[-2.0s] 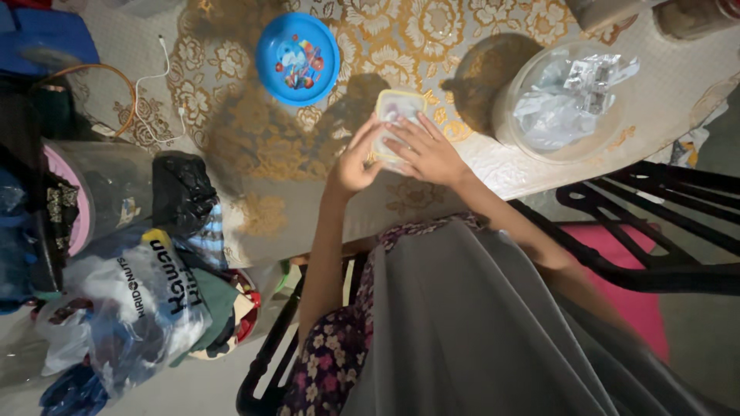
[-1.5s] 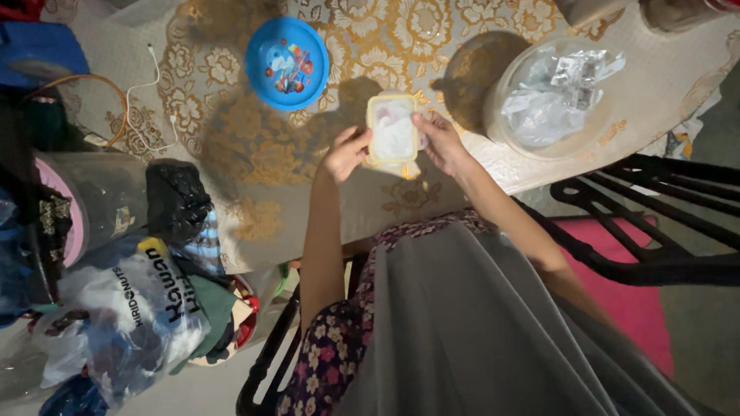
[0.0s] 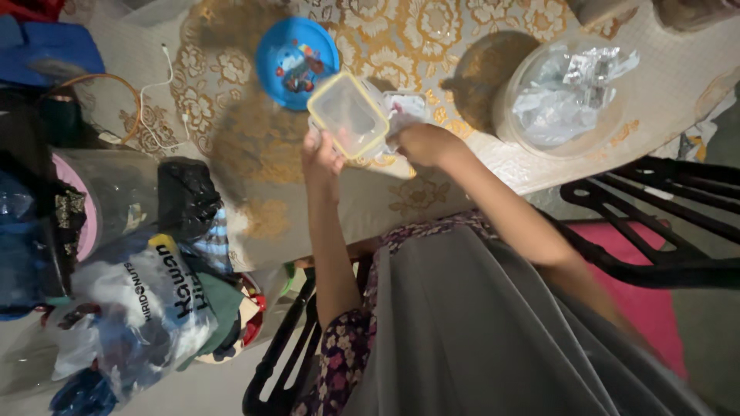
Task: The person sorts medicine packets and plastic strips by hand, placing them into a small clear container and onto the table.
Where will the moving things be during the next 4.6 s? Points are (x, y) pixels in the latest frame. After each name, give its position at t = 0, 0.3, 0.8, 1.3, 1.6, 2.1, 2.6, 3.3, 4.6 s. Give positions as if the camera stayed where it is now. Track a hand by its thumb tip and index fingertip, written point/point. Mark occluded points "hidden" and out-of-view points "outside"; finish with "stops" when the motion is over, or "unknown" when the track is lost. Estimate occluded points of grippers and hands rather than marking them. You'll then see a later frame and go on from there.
small clear rectangular container: (402, 118) (402, 118) (406, 127) (408, 124) (405, 130) (412, 125) (418, 119) (420, 109) (408, 143)
clear lid with yellow rim: (348, 114) (392, 128) (405, 124) (407, 122) (405, 128) (412, 123) (418, 119) (419, 108) (408, 141)
left hand: (325, 135)/(322, 124) (365, 140)/(359, 124) (382, 124)/(363, 113) (415, 135)/(386, 112) (413, 141)/(390, 130) (404, 174)/(387, 111) (415, 157)/(416, 77) (410, 146)/(411, 83) (422, 179)/(388, 104)
right hand: (403, 155)/(393, 148) (415, 117)/(415, 106) (423, 127)/(446, 109) (418, 141)/(440, 117) (413, 146)/(431, 130) (406, 168)/(414, 84) (426, 162)/(426, 79) (415, 151)/(446, 85) (435, 180)/(397, 108)

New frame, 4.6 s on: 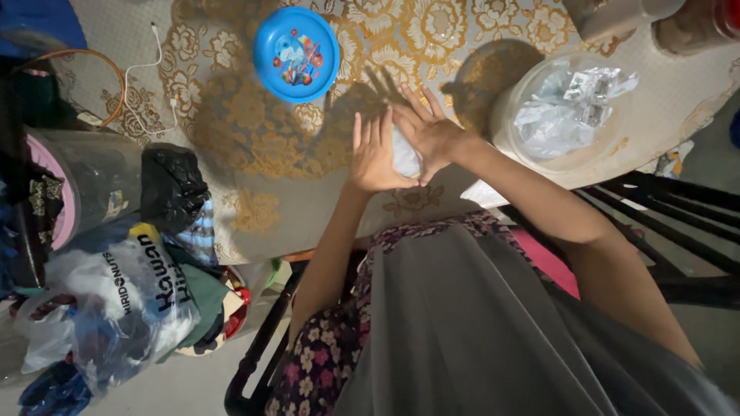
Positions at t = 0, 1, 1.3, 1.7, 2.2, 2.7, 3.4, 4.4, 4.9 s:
small clear rectangular container: (404, 148) (390, 131) (383, 142) (373, 129) stops
clear lid with yellow rim: (404, 146) (390, 127) (383, 140) (373, 127) stops
blue cartoon plate: (297, 55) (297, 55) (297, 55) (297, 55) (288, 26) (335, 33) (574, 87) (544, 105) (408, 80)
round clear tub of medicine packets: (562, 111) (562, 111) (562, 111) (562, 111) (562, 111) (562, 111) (562, 111) (518, 123) (403, 86)
left hand: (416, 184)/(384, 107) (415, 147)/(351, 112) (378, 140)/(348, 134) (336, 113)/(334, 120) (281, 52)/(251, 46) (318, 83)/(294, 70) (497, 105)/(494, 65) (473, 109)/(451, 82) (350, 140)/(317, 110)
right hand: (429, 185)/(394, 111) (426, 141)/(425, 90) (406, 150)/(401, 118) (363, 116)/(356, 88) (322, 30)/outside (372, 44)/(383, 12) (580, 117)/(618, 103) (570, 127)/(590, 108) (481, 83)/(504, 36)

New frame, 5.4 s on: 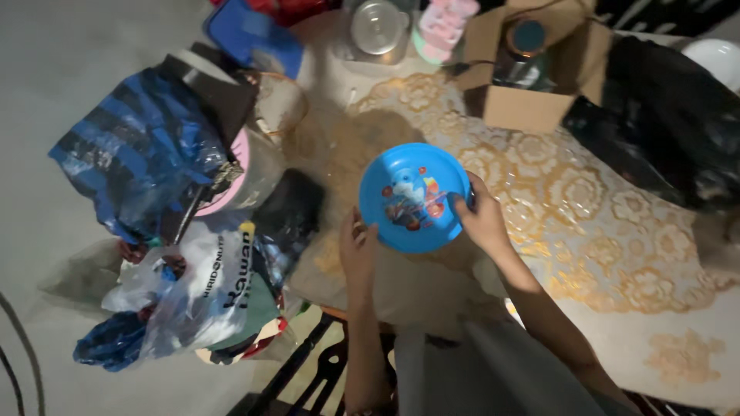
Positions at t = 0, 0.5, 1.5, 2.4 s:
small clear rectangular container: (537, 268) (537, 268) (471, 230) (461, 207)
clear lid with yellow rim: (537, 267) (537, 267) (471, 228) (461, 205)
blue cartoon plate: (414, 198) (394, 181) (391, 173) (391, 173)
round clear tub of medicine packets: (414, 205) (396, 190) hidden hidden
left hand: (374, 226)/(357, 207) (366, 212)/(346, 197) (453, 254)/(443, 246) (455, 258)/(425, 231)
right hand: (457, 197)/(466, 172) (430, 187)/(437, 165) (479, 225)/(491, 196) (467, 247)/(470, 222)

